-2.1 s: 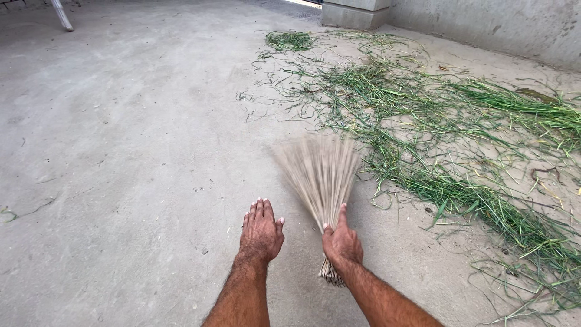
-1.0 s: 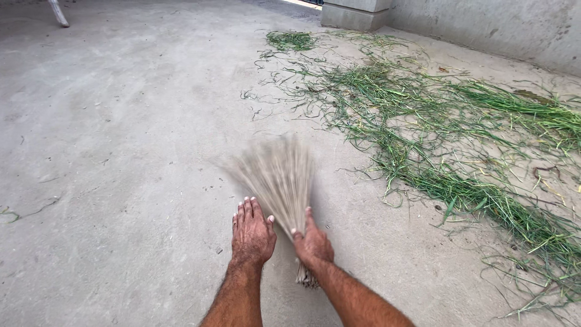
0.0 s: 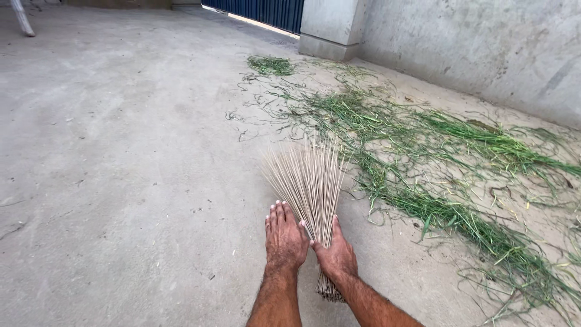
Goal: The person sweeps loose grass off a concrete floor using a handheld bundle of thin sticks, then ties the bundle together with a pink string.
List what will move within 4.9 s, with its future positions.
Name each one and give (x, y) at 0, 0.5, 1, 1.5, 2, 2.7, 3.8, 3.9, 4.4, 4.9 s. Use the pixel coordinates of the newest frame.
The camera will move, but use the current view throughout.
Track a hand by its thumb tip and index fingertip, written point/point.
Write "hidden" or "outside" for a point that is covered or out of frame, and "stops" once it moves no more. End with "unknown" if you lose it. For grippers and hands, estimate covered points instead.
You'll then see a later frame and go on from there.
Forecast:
hand broom of thin sticks: (313, 203) (249, 195) (249, 210) (285, 187) (211, 209) (285, 175) (257, 173) (258, 171) (283, 159) (306, 152)
left hand: (300, 220)/(282, 204) (253, 226)/(232, 211) (236, 236)/(215, 222) (239, 232)/(219, 219) (212, 237)/(190, 223) (221, 226)/(199, 216) (226, 221)/(204, 210) (231, 213)/(209, 201) (257, 183)/(239, 171) (274, 179)/(258, 165)
right hand: (312, 242)/(340, 214) (258, 236)/(281, 209) (264, 244)/(280, 218) (286, 220)/(304, 202) (229, 242)/(239, 215) (286, 208)/(301, 194) (265, 200)/(276, 184) (266, 199)/(277, 182) (291, 183)/(303, 171) (312, 179)/(326, 166)

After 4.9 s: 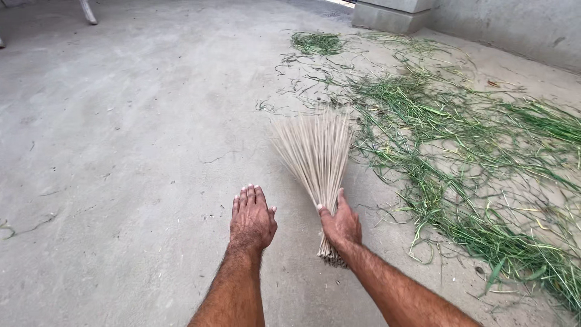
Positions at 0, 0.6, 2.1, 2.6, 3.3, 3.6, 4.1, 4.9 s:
hand broom of thin sticks: (320, 173) (264, 203) (340, 193) (285, 181) (320, 188) (324, 175) (251, 192) (299, 178)
left hand: (271, 208)/(255, 187) (252, 212)/(237, 193) (280, 209)/(265, 189) (268, 211)/(253, 191) (268, 209)/(254, 190) (265, 209)/(250, 189) (239, 219)/(223, 198) (237, 213)/(222, 194)
right hand: (322, 211)/(346, 192) (282, 242)/(297, 219) (341, 224)/(363, 208) (286, 223)/(310, 199) (322, 224)/(341, 204) (323, 214)/(343, 195) (262, 229)/(277, 202) (295, 211)/(319, 194)

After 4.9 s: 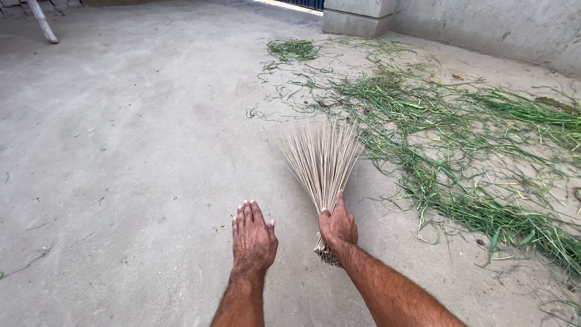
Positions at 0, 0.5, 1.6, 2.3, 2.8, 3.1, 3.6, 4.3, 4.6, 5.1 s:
hand broom of thin sticks: (323, 179) (305, 173) (239, 195) (304, 174) (244, 196) (279, 182) (281, 168) (298, 167) (303, 160) (256, 168)
left hand: (270, 220)/(250, 203) (293, 200)/(272, 182) (228, 219)/(207, 202) (238, 213)/(220, 198) (227, 215)/(207, 201) (227, 216)/(207, 201) (234, 209)/(214, 195) (237, 207)/(218, 193) (247, 202)/(231, 188) (249, 198)/(230, 188)
right hand: (325, 211)/(344, 192) (311, 210)/(331, 186) (259, 229)/(272, 203) (306, 208)/(325, 192) (260, 231)/(273, 207) (288, 216)/(303, 198) (289, 203)/(304, 185) (302, 200)/(318, 186) (309, 193)/(324, 179) (275, 199)/(283, 183)

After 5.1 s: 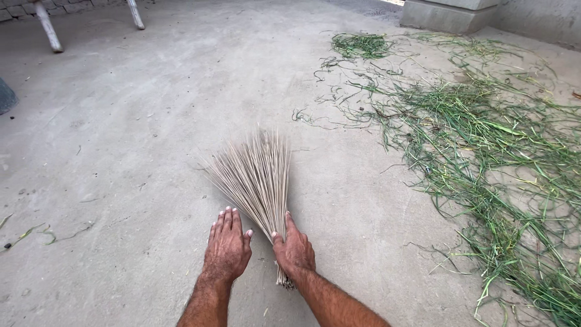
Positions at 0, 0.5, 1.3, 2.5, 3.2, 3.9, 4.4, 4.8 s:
hand broom of thin sticks: (263, 194) (332, 177) (270, 179) (317, 166) (279, 177) (291, 178) (346, 186) (314, 175)
left hand: (248, 229)/(232, 212) (260, 228)/(244, 209) (244, 212)/(222, 194) (290, 189)/(277, 169) (254, 199)/(244, 180) (272, 198)/(264, 175) (287, 196)/(280, 175) (281, 194)/(273, 173)
right hand: (276, 236)/(292, 215) (322, 213)/(345, 202) (276, 219)/(294, 199) (320, 200)/(340, 188) (286, 215)/(306, 199) (292, 218)/(314, 204) (342, 225)/(365, 215) (308, 215)/(335, 201)

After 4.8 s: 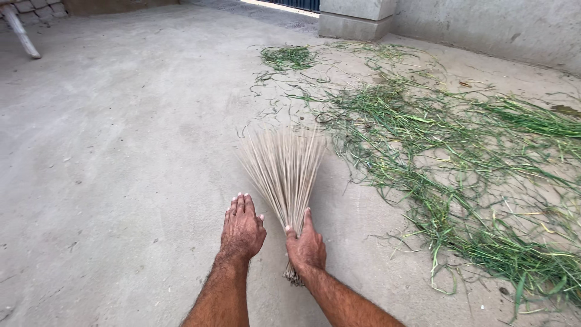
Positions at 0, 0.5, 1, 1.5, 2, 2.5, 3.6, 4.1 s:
hand broom of thin sticks: (287, 190) (231, 201) (286, 190) (272, 182) (260, 176) (252, 173) (215, 191) (251, 166)
left hand: (258, 216)/(245, 195) (223, 222)/(208, 204) (228, 224)/(213, 207) (239, 207)/(222, 189) (236, 200)/(218, 181) (207, 206)/(190, 187) (173, 215)/(156, 200) (186, 209)/(172, 193)
right hand: (289, 230)/(311, 211) (246, 244)/(260, 217) (285, 228)/(306, 205) (271, 223)/(294, 201) (258, 219)/(285, 193) (254, 213)/(277, 189) (231, 223)/(244, 204) (256, 201)/(271, 184)

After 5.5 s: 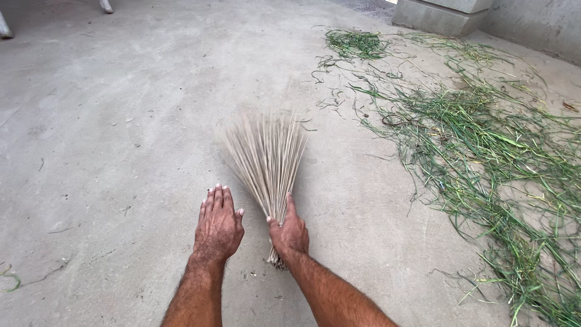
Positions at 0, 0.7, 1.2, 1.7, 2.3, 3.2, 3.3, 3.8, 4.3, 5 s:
hand broom of thin sticks: (271, 176) (322, 167) (280, 165) (281, 165) (294, 160) (388, 151) (380, 153) (328, 158) (370, 167) (371, 146)
left hand: (239, 209)/(224, 190) (249, 206)/(235, 187) (258, 208)/(243, 189) (267, 200)/(248, 183) (284, 182)/(266, 162) (339, 161)/(325, 141) (338, 162)/(326, 142) (313, 165)/(299, 145) (326, 170)/(314, 150) (338, 172)/(326, 153)
right hand: (272, 219)/(294, 195) (314, 211)/(339, 202) (282, 207)/(305, 186) (284, 200)/(300, 180) (300, 196)/(313, 179) (385, 182)/(408, 166) (380, 184)/(402, 167) (333, 194)/(350, 174) (373, 201)/(392, 185) (368, 187)/(392, 172)

